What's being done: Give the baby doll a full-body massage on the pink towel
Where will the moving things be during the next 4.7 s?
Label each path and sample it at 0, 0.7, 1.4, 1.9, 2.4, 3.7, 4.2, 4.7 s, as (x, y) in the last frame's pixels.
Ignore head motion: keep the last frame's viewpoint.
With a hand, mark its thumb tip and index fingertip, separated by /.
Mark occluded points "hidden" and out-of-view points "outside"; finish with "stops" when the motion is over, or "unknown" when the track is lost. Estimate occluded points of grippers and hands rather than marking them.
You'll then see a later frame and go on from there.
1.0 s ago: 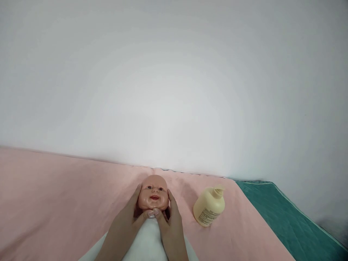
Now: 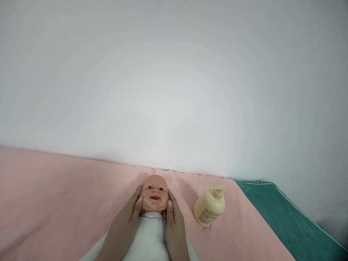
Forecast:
baby doll in white clothes: (150, 239) (150, 240) (148, 241) (140, 242) (140, 242) (140, 242) (140, 242) (142, 244)
left hand: (140, 197)/(138, 186) (145, 206)/(138, 187) (140, 199)/(139, 185) (139, 197)/(131, 180) (206, 184)/(203, 201) (206, 247)/(199, 195) outside/(180, 234) (108, 222)/(127, 214)
right hand: (172, 198)/(167, 190) (159, 205)/(168, 189) (168, 199)/(168, 188) (177, 201)/(172, 191) (228, 207)/(226, 188) (199, 207)/(187, 190) (192, 244)/(145, 205) outside

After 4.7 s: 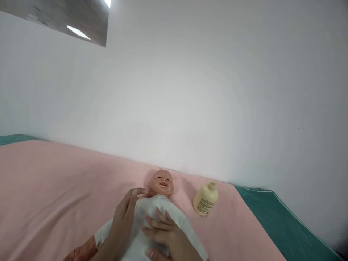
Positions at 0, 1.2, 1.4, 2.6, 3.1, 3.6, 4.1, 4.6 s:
baby doll in white clothes: (151, 225) (153, 233) stops
left hand: (136, 190)/(145, 191) (160, 236)/(165, 208) (154, 222)/(155, 200) (164, 250)/(172, 241) (154, 260)/(160, 206) (131, 258)/(142, 208) (148, 248)/(151, 205) outside/(174, 234)
right hand: (146, 250)/(142, 226) outside/(170, 207) outside/(172, 207) outside/(173, 210) outside/(175, 209) (140, 260)/(132, 238) (156, 253)/(168, 205) outside/(174, 208)

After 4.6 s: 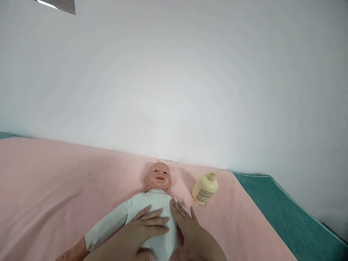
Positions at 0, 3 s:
baby doll in white clothes: (154, 220) (153, 227)
left hand: outside/(173, 229) (134, 236)/(151, 230)
right hand: outside/(173, 200) outside/(198, 238)

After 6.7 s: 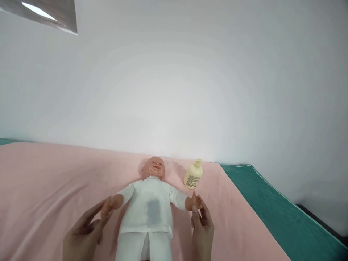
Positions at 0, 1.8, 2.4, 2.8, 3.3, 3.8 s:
left hand: (117, 212)/(112, 204) (101, 206)/(98, 204) (136, 225)/(147, 215) (132, 224)/(138, 211) unknown
right hand: (191, 202)/(191, 194) (199, 202)/(201, 195) (162, 225)/(154, 216) (162, 223)/(158, 213) (201, 204)/(200, 200) (199, 204)/(199, 199)

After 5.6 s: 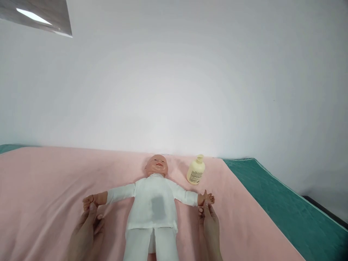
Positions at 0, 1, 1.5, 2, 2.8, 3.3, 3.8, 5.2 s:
left hand: (100, 203)/(102, 205) (139, 216)/(141, 205) (96, 203)/(97, 205) unknown
right hand: (205, 198)/(201, 196) (172, 212)/(170, 201) (206, 199)/(204, 195) (202, 198)/(201, 192) (164, 219)/(158, 209) (205, 200)/(201, 199) (209, 204)/(205, 199) (179, 164)/(176, 165)

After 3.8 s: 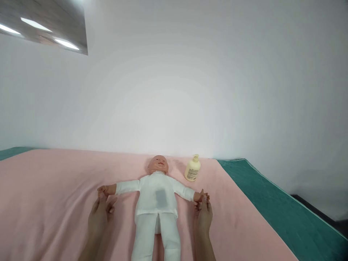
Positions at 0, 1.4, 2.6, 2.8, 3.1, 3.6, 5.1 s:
right hand: (204, 194)/(201, 191) (179, 163)/(176, 164) (186, 220)/(184, 209) (188, 207)/(188, 196) (184, 166)/(181, 165) (175, 162)/(172, 168) (191, 207)/(191, 198)

